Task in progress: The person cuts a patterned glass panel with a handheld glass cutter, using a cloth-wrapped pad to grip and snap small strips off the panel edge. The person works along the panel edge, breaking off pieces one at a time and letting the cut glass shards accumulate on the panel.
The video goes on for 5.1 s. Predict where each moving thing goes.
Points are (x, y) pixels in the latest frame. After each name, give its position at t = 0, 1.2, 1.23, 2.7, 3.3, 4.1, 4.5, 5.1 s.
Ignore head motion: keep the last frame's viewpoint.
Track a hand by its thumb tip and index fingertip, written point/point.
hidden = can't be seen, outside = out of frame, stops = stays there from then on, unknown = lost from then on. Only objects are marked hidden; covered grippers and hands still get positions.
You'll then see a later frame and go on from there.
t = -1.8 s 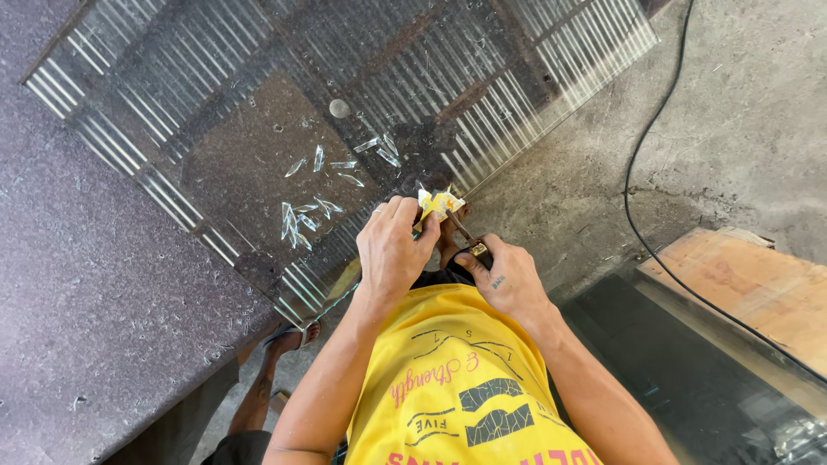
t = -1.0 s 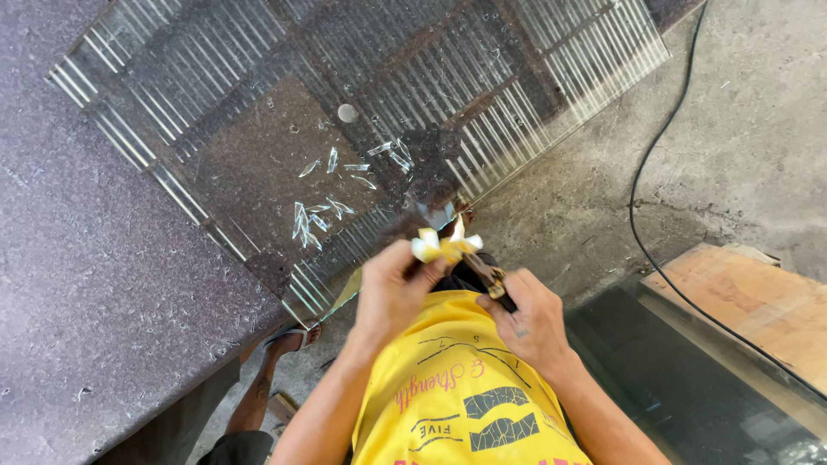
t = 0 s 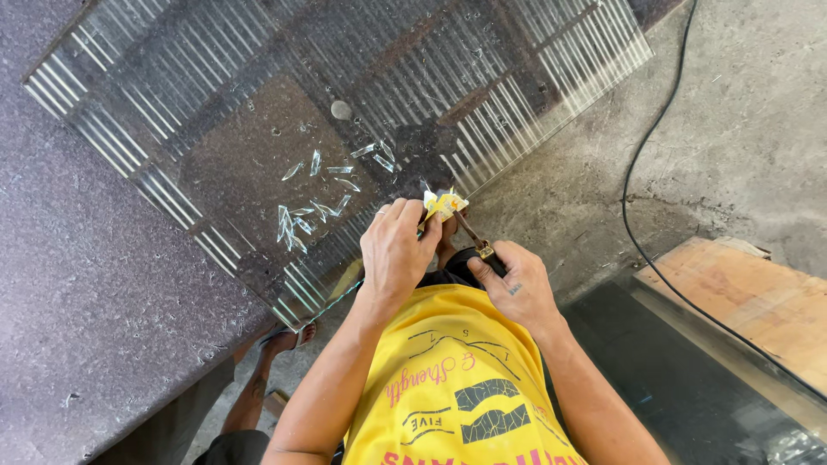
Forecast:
pliers with yellow and white cloth-padded jaws: (442, 205) (462, 244) (461, 247) (449, 195) (442, 237) (472, 224) (462, 195) (461, 195)
black-handled metal and brass glass cutter: (485, 251) (510, 285) (511, 290) (494, 239) (501, 278) (527, 286) (508, 250) (506, 241)
left hand: (437, 216)/(419, 221) (456, 257)/(436, 258) (456, 264)/(435, 263) (445, 208)/(427, 212) (441, 250)/(435, 241) (468, 237)/(452, 236) (458, 208)/(439, 213) (457, 208)/(438, 215)
right hand: (470, 263)/(494, 267) (496, 294)/(514, 280) (498, 301)/(514, 291) (482, 246)/(496, 245) (486, 288)/(505, 277) (512, 295)/(532, 298) (491, 261)/(513, 264) (489, 253)/(513, 244)

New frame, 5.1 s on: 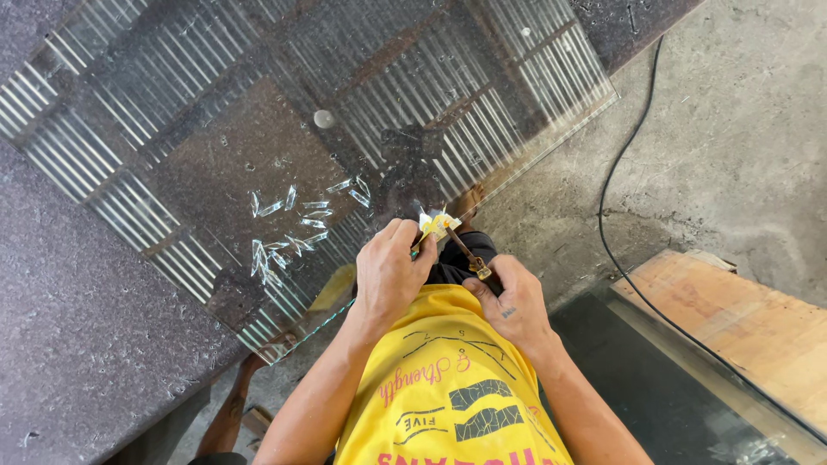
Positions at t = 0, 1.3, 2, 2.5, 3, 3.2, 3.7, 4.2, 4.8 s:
pliers with yellow and white cloth-padded jaws: (435, 225) (448, 237) (407, 260) (446, 216) (447, 215) (447, 215) (445, 216) (469, 259) (422, 257)
black-handled metal and brass glass cutter: (481, 269) (487, 272) (502, 293) (484, 258) (486, 256) (488, 258) (483, 258) (516, 298) (530, 288)
left hand: (432, 238)/(414, 244) (446, 251)/(428, 256) (410, 277)/(403, 270) (443, 228)/(424, 234) (445, 228)/(426, 236) (445, 228)/(426, 236) (442, 228)/(422, 237) (466, 272)/(448, 274) (421, 272)/(414, 268)
right hand: (464, 280)/(488, 271) (476, 284)/(484, 265) (490, 305)/(499, 290) (475, 271)/(489, 274) (473, 268)/(494, 273) (472, 268)/(492, 272) (470, 264)/(478, 255) (497, 305)/(519, 289) (510, 296)/(523, 290)

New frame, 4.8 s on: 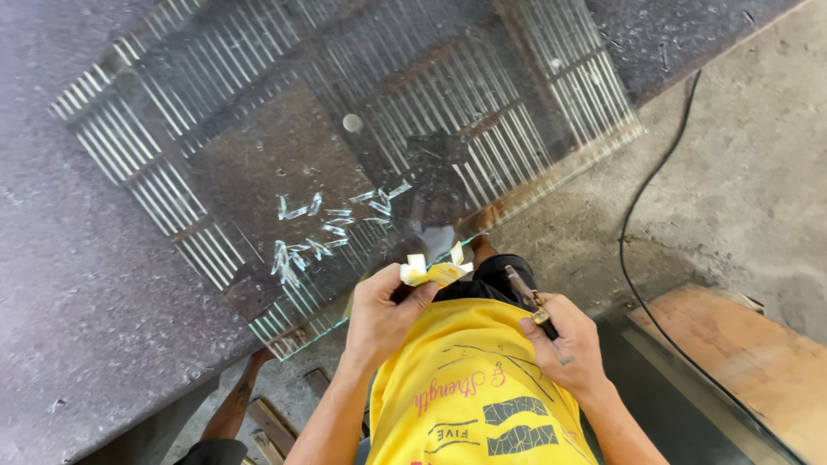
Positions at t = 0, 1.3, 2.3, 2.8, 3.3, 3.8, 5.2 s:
pliers with yellow and white cloth-padded jaws: (434, 271) (468, 231) (400, 244) (479, 225) (476, 223) (475, 223) (406, 248)
black-handled metal and brass glass cutter: (539, 313) (508, 275) (502, 296) (534, 285) (519, 269) (515, 265) (524, 306)
left hand: (432, 286)/(426, 281) (465, 241)/(443, 249) (410, 260)/(409, 246) (476, 241)/(459, 245) (471, 233)/(451, 240) (472, 231)/(454, 237) (414, 263)/(413, 250)
right hand: (519, 318)/(532, 313) (489, 280)/(502, 266) (490, 306)/(504, 297) (523, 297)/(536, 297) (506, 279)/(512, 276) (495, 271)/(511, 263) (506, 312)/(523, 305)

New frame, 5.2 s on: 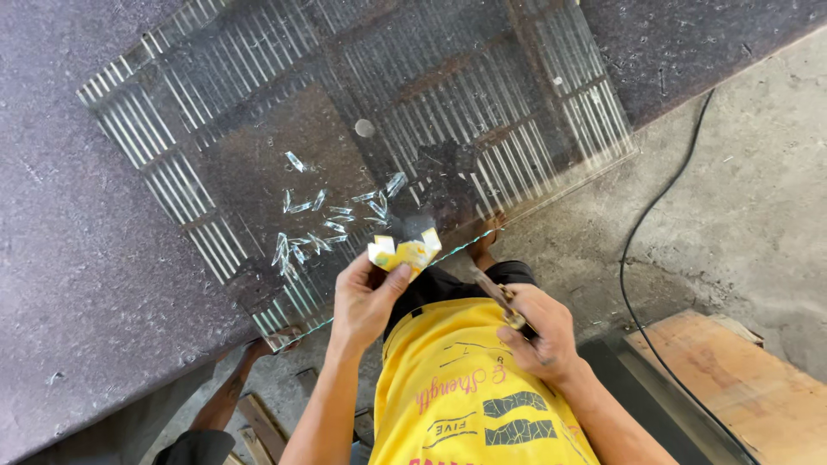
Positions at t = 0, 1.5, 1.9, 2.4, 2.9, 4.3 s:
pliers with yellow and white cloth-padded jaws: (403, 252) (481, 223) (482, 221) (501, 260) (387, 242) (493, 217)
black-handled metal and brass glass cutter: (513, 316) (516, 266) (515, 265) (533, 301) (489, 292) (525, 264)
left hand: (409, 267)/(409, 254) (477, 231)/(459, 237) (480, 231)/(460, 236) (494, 272)/(474, 276) (396, 256)/(397, 244) (488, 227)/(472, 234)
right hand: (495, 321)/(512, 316) (498, 271)/(528, 267) (499, 273)/(511, 269) (517, 308)/(535, 291) (478, 305)/(489, 292) (510, 272)/(523, 279)

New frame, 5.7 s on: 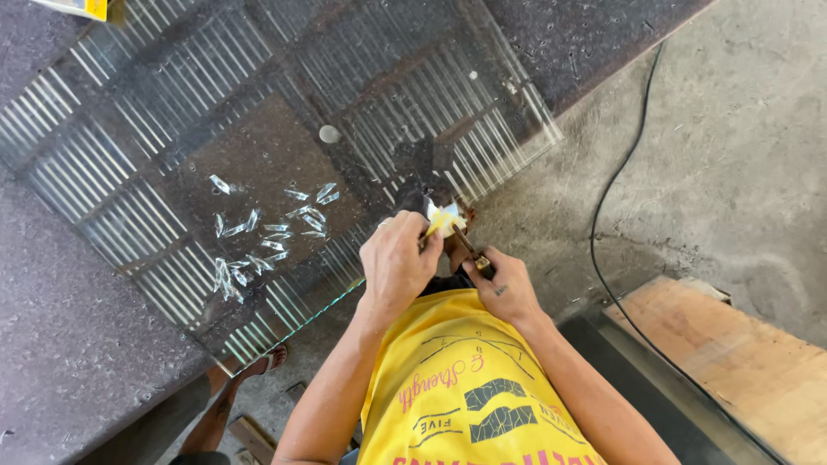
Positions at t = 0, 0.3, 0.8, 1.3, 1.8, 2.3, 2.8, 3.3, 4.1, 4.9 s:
pliers with yellow and white cloth-padded jaws: (443, 220) (445, 269) (407, 265) (444, 208) (444, 208) (443, 209) (452, 221) (363, 235) (452, 200) (453, 198)
black-handled metal and brass glass cutter: (481, 261) (501, 303) (503, 283) (486, 254) (485, 251) (486, 250) (489, 260) (463, 274) (496, 245) (495, 242)
left hand: (441, 235)/(423, 240) (446, 286)/(435, 279) (412, 282)/(405, 273) (439, 217)/(424, 223) (439, 216)/(425, 223) (439, 215)/(423, 222) (450, 235)/(432, 239) (378, 247)/(379, 240) (448, 207)/(434, 214) (450, 207)/(435, 216)
right hand: (468, 268)/(475, 261) (485, 314)/(505, 306) (490, 293)/(494, 275) (478, 267)/(491, 269) (472, 261)/(491, 268) (469, 255)/(496, 255) (475, 264)/(488, 255) (455, 285)/(468, 277) (484, 256)/(498, 260) (479, 251)/(501, 262)

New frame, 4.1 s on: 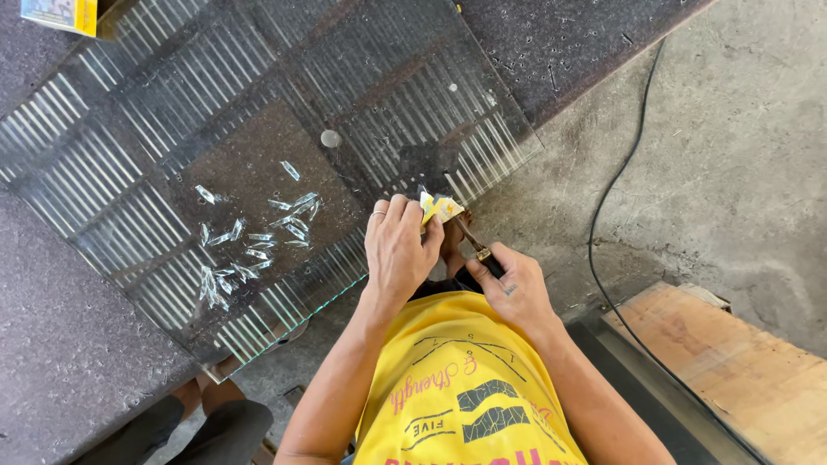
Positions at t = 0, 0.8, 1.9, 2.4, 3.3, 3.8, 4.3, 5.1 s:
pliers with yellow and white cloth-padded jaws: (438, 209) (439, 207) (415, 260) (439, 264) (444, 201) (442, 199) (452, 237) (455, 251)
black-handled metal and brass glass cutter: (483, 253) (482, 250) (474, 292) (516, 280) (489, 244) (485, 241) (493, 269) (526, 279)
left hand: (434, 216)/(420, 223) (436, 215)/(421, 224) (418, 274)/(414, 264) (434, 276)/(424, 272) (443, 211)/(426, 215) (440, 208)/(425, 212) (448, 248)/(433, 250) (449, 263)/(435, 263)
right hand: (471, 264)/(486, 268) (466, 259)/(489, 270) (460, 303)/(481, 296) (504, 289)/(514, 286) (473, 254)/(495, 261) (468, 247)/(486, 241) (479, 279)/(494, 259) (511, 285)/(522, 285)

